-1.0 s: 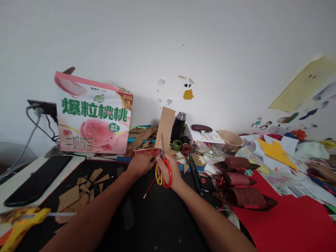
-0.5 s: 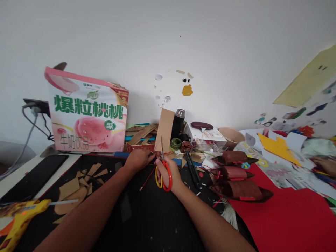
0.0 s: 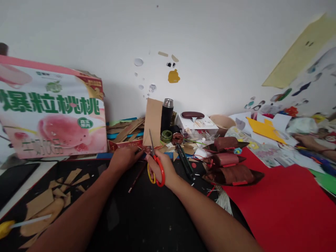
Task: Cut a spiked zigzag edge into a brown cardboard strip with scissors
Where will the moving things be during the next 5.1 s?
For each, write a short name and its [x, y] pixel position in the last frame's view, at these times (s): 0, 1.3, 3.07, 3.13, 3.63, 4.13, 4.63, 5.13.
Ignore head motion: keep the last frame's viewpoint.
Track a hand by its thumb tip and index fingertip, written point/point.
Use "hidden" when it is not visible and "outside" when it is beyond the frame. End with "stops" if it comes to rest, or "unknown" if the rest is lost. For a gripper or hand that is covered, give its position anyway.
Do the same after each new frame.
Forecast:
red and yellow scissors: [154, 163] [156, 163] [151, 166] [151, 166] [148, 169] stops
brown cardboard strip: [153, 123] [156, 125] [141, 123] [141, 123] [138, 125] [137, 126] [139, 128] [139, 129]
left hand: [143, 150]/[138, 152] [144, 150]/[139, 154] [126, 129]/[133, 132] [127, 130]/[133, 133] [134, 133]/[130, 138] [134, 134]/[131, 139] [136, 136]/[132, 141] [137, 137]/[133, 141]
right hand: [144, 156]/[146, 159] [145, 153]/[149, 159] [140, 164]/[141, 165] [140, 164]/[141, 165] [132, 170]/[138, 168] unknown

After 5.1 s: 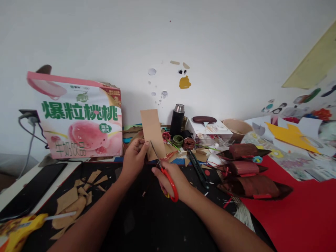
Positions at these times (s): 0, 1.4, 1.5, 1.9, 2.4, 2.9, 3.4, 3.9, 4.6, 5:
red and yellow scissors: [163, 174] [163, 174] [163, 174] [164, 174] [163, 174] [164, 174] [163, 174] [163, 173] [160, 175] [170, 167]
brown cardboard strip: [152, 134] [152, 134] [152, 134] [153, 134] [154, 135] [155, 135] [154, 136] [154, 135] [136, 130] [146, 134]
left hand: [150, 141]/[146, 146] [151, 141]/[147, 146] [151, 141]/[146, 146] [151, 141]/[147, 146] [150, 142]/[147, 146] [152, 142]/[149, 146] [152, 142]/[149, 146] [153, 142]/[148, 146] [138, 136]/[138, 141] unknown
right hand: [151, 170]/[157, 176] [153, 169]/[157, 175] [153, 169]/[157, 175] [151, 171]/[156, 176] [147, 176]/[153, 174] [152, 170]/[156, 176] [152, 170]/[156, 176] [152, 169]/[156, 176] [149, 173]/[152, 177] [160, 156]/[162, 162]

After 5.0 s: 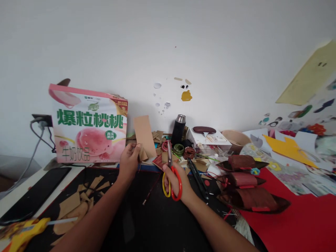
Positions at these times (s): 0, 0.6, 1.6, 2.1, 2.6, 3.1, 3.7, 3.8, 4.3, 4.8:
red and yellow scissors: [171, 175] [176, 173] [179, 172] [177, 174] [177, 174] [179, 173] [179, 173] [178, 174] [178, 176] [179, 177]
brown cardboard strip: [150, 142] [165, 149] [176, 152] stops
right hand: [162, 164]/[163, 170] [168, 158]/[169, 164] [173, 156]/[171, 161] [171, 158]/[171, 163] [170, 159]/[171, 163] [171, 158]/[171, 163] [171, 157]/[172, 164] [170, 158]/[171, 163] stops

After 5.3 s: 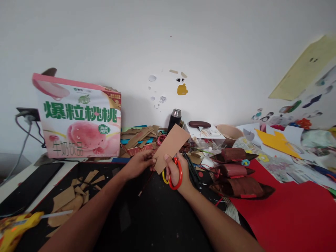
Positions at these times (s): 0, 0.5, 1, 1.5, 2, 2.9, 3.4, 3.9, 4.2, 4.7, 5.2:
red and yellow scissors: [173, 170] [181, 164] [178, 166] [175, 167] [172, 169] [164, 170] [161, 172] [160, 174] stops
brown cardboard strip: [171, 148] [179, 142] [175, 144] [171, 146] [167, 149] [133, 135] [124, 133] [128, 133] [130, 133] [127, 131] [128, 131]
left hand: [159, 161]/[157, 162] [159, 160]/[161, 159] [153, 154]/[150, 158] [150, 150]/[148, 145] [158, 155]/[154, 161] [136, 137]/[133, 139] [128, 133]/[125, 137] unknown
right hand: [165, 154]/[166, 158] [176, 146]/[177, 153] [171, 148]/[172, 156] [166, 151]/[167, 157] [162, 154]/[162, 156] [155, 161]/[153, 166] [152, 166]/[150, 170] [148, 171]/[149, 174] stops

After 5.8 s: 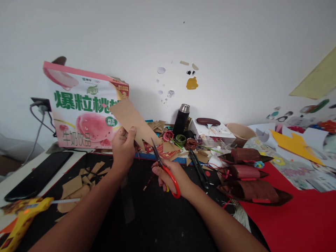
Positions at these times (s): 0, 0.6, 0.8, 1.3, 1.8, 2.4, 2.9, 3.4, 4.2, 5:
right hand: [151, 167]/[152, 170] [151, 168]/[153, 170] [150, 168]/[153, 170] [150, 169]/[152, 171] [151, 168]/[154, 171] [153, 166]/[158, 174] [154, 166]/[158, 175] [149, 172]/[154, 172] [152, 167]/[159, 175] [155, 167]/[159, 175]

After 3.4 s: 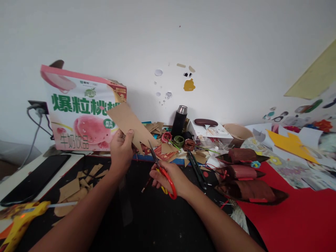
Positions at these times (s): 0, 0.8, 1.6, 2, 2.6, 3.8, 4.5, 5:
left hand: [133, 129]/[132, 130] [136, 131]/[135, 132] [136, 131]/[135, 131] [139, 130]/[137, 133] [139, 131]/[139, 133] [143, 132]/[141, 136] stops
right hand: [147, 174]/[152, 174] [150, 168]/[157, 176] [153, 169]/[157, 176] [153, 168]/[157, 176] [148, 173]/[152, 174] [151, 168]/[158, 176] [148, 170]/[154, 175] [146, 172]/[151, 173]

